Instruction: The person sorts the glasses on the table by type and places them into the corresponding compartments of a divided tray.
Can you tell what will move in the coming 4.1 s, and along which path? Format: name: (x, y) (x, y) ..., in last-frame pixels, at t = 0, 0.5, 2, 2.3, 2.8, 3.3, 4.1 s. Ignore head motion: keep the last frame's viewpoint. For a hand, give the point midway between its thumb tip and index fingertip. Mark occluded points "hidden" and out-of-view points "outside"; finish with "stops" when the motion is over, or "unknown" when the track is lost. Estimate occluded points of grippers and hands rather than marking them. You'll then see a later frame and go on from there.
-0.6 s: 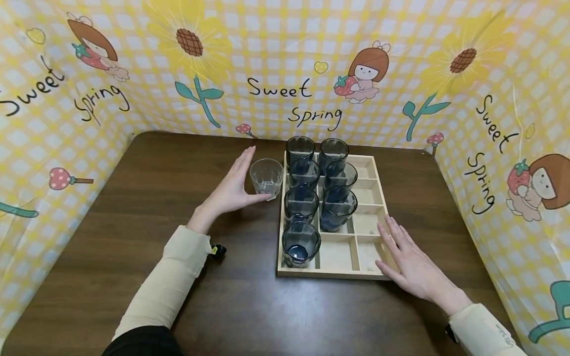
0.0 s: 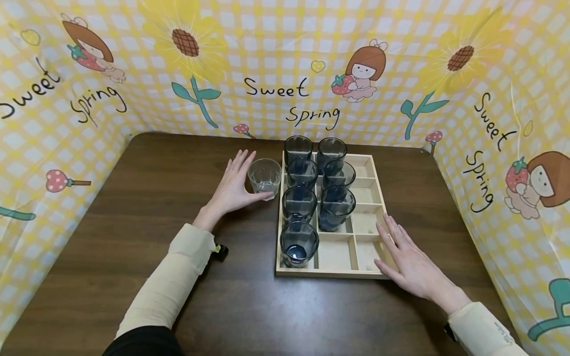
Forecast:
clear drinking glass: (265, 179) (264, 178) (321, 136) (342, 140) (362, 140) (370, 152) (365, 157)
left hand: (255, 173) (258, 176) (316, 131) (337, 129) (353, 130) (363, 146) (354, 151)

